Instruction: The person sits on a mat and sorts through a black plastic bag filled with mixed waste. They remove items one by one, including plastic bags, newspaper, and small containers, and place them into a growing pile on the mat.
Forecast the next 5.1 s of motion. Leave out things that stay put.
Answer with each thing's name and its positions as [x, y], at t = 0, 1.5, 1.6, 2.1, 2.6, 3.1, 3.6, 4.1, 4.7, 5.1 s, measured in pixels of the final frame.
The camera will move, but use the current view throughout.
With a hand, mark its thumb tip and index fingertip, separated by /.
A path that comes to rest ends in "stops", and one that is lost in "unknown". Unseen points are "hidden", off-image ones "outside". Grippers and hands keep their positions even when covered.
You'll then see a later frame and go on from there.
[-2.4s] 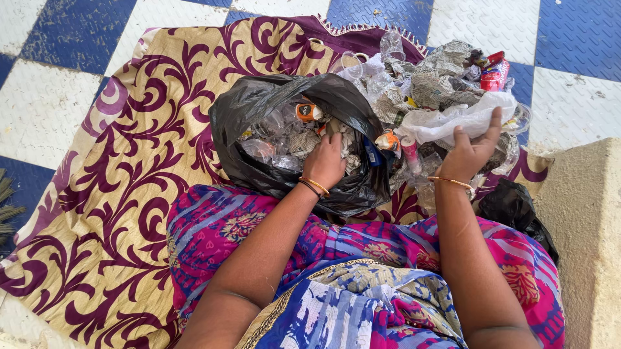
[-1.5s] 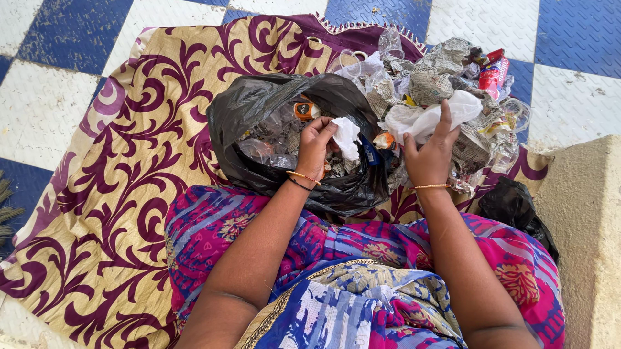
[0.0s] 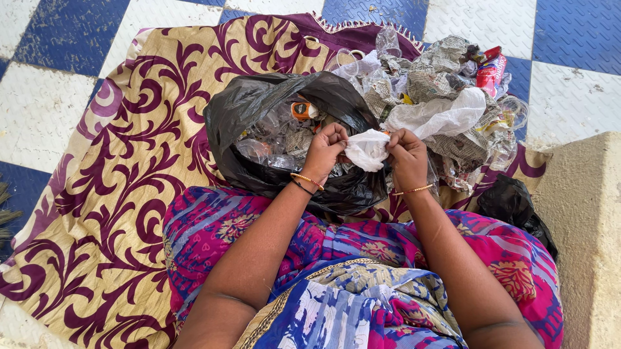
white tissue piece: [368, 149] [358, 133] [366, 131] [370, 129] [360, 121] [362, 119] [398, 118] [419, 115] stops
small beige paper scrap: hidden hidden hidden hidden hidden hidden hidden [336, 129] [346, 133] [359, 145]
left hand: [346, 142]/[346, 141] [329, 135]/[317, 104] [329, 132]/[329, 107] [315, 117]/[319, 107] [350, 146]/[341, 117] [328, 127]/[329, 116] [328, 122]/[330, 115] [329, 154]/[339, 144] [347, 138]/[341, 130] [352, 144]/[355, 145]
right hand: [389, 145]/[391, 146] [394, 139]/[392, 128] [408, 133]/[406, 119] [428, 128]/[423, 121] [378, 158]/[377, 132] [410, 129]/[408, 123] [455, 119]/[457, 115] [442, 128]/[436, 128] [366, 158]/[362, 145] [368, 152]/[369, 145]

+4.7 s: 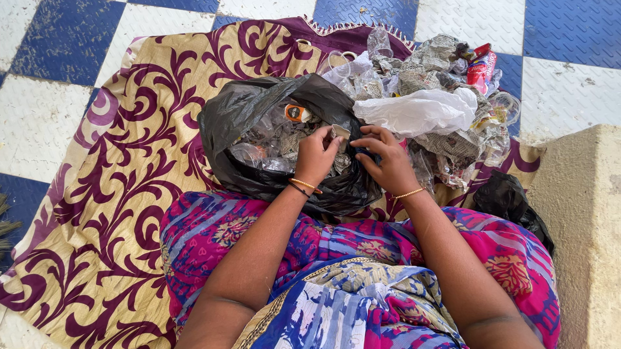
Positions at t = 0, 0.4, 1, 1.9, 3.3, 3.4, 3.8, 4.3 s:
small beige paper scrap: [340, 133] [353, 145] [356, 146] [407, 115] hidden hidden hidden hidden
narrow newspaper strip: hidden hidden hidden [342, 162] [358, 141] [356, 140] [354, 147] [355, 145]
left hand: [341, 138]/[335, 130] [346, 144]/[349, 144] [344, 138]/[352, 150] [342, 162]/[341, 155] [351, 142]/[352, 144] [350, 141]/[351, 144] [354, 144]/[351, 149] [355, 152]/[346, 149]
right hand: [360, 157]/[356, 145] [362, 151]/[362, 144] [365, 147]/[363, 143] [403, 131]/[415, 114] [367, 141]/[373, 137] [367, 141]/[371, 137] [364, 146]/[363, 145] [366, 150]/[364, 137]

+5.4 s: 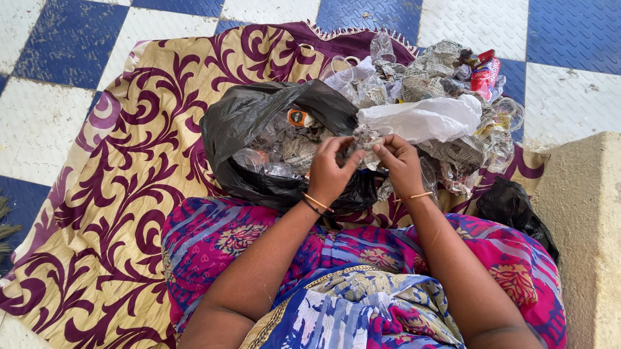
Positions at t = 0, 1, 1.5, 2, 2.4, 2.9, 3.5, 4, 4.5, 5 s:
narrow newspaper strip: [366, 145] [372, 135] [479, 82] [465, 95] stops
crushed orange paper cup: hidden hidden hidden hidden hidden [348, 149] [360, 157] [367, 152] stops
left hand: [363, 153]/[352, 141] [321, 125]/[323, 120] [337, 139]/[334, 137] [315, 172]/[318, 159] [316, 169]/[315, 164] [350, 157]/[344, 152] [354, 149]/[355, 160] [365, 159]/[365, 156] [363, 162]/[358, 161] [363, 157]/[358, 157]
right hand: [377, 147]/[376, 148] [443, 133]/[431, 126] [532, 123]/[538, 102] [482, 130]/[497, 115] [491, 123]/[499, 112] [398, 141]/[394, 135] [363, 169]/[360, 143] [375, 158]/[369, 142] [373, 157]/[369, 147] [373, 157]/[366, 141]

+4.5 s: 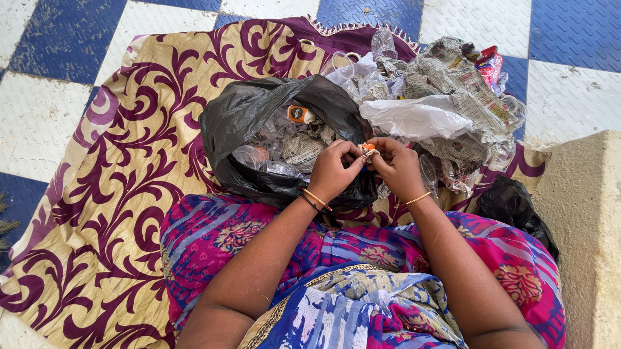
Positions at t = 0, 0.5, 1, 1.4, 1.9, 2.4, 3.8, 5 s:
crushed orange paper cup: [368, 151] [367, 149] [370, 149] [371, 154] [371, 155] [366, 160] [389, 166] hidden
left hand: [364, 159]/[358, 158] [363, 154]/[359, 154] [360, 159]/[355, 159] [360, 159]/[357, 156] [369, 166]/[359, 159] [360, 167]/[351, 164] [329, 174]/[330, 167] [341, 136]/[342, 137]
right hand: [373, 154]/[369, 144] [373, 154]/[366, 138] [377, 153]/[369, 138] [370, 155]/[368, 147] [374, 156]/[374, 151] [365, 162]/[369, 153] [400, 145]/[387, 142] [371, 148]/[371, 153]

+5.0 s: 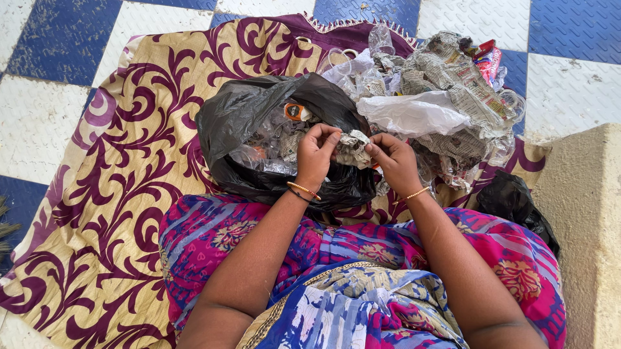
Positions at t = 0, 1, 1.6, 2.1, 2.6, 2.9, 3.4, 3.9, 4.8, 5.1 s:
newspaper piece with yellow patch: [352, 149] [352, 156] [351, 153] [354, 156] [365, 152] [369, 147] [366, 143] [370, 137] [413, 127] [451, 103]
left hand: [338, 134]/[339, 135] [356, 155]/[353, 151] [335, 132]/[346, 136] [341, 136]/[350, 138] [336, 132]/[345, 135] [330, 127]/[340, 128] [330, 125]/[339, 125] [325, 126]/[330, 101] [348, 156]/[352, 128] [342, 149]/[348, 128]
right hand: [369, 146]/[368, 150] [371, 151]/[370, 148] [379, 149]/[369, 145] [357, 162]/[356, 153] [401, 136]/[398, 129] [409, 134]/[420, 119] [413, 131]/[405, 126] [406, 129]/[408, 119] [468, 130]/[484, 86] [497, 124]/[530, 85]

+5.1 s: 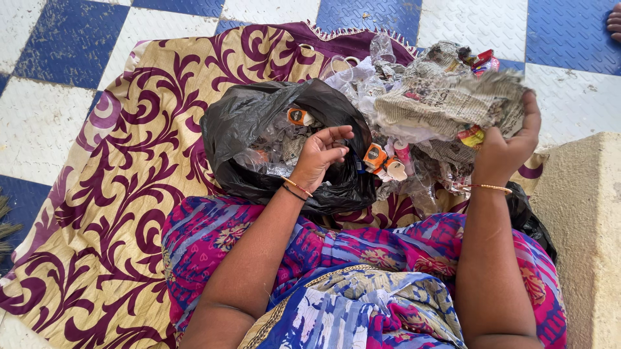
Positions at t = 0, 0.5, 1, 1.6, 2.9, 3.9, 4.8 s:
newspaper piece with red print: hidden hidden hidden [336, 144] [358, 153] [374, 146] [378, 127]
left hand: [343, 152]/[348, 132] [336, 156]/[332, 142] [316, 165]/[322, 160] [329, 139]/[319, 140] [355, 153]/[352, 141] [337, 152]/[337, 135] [324, 137]/[349, 148]
right hand: [494, 128]/[526, 90] [466, 129]/[511, 97] [389, 151]/[380, 152] [359, 175]/[351, 168] [376, 145]/[381, 155] [409, 132]/[407, 136] [428, 130]/[425, 127]

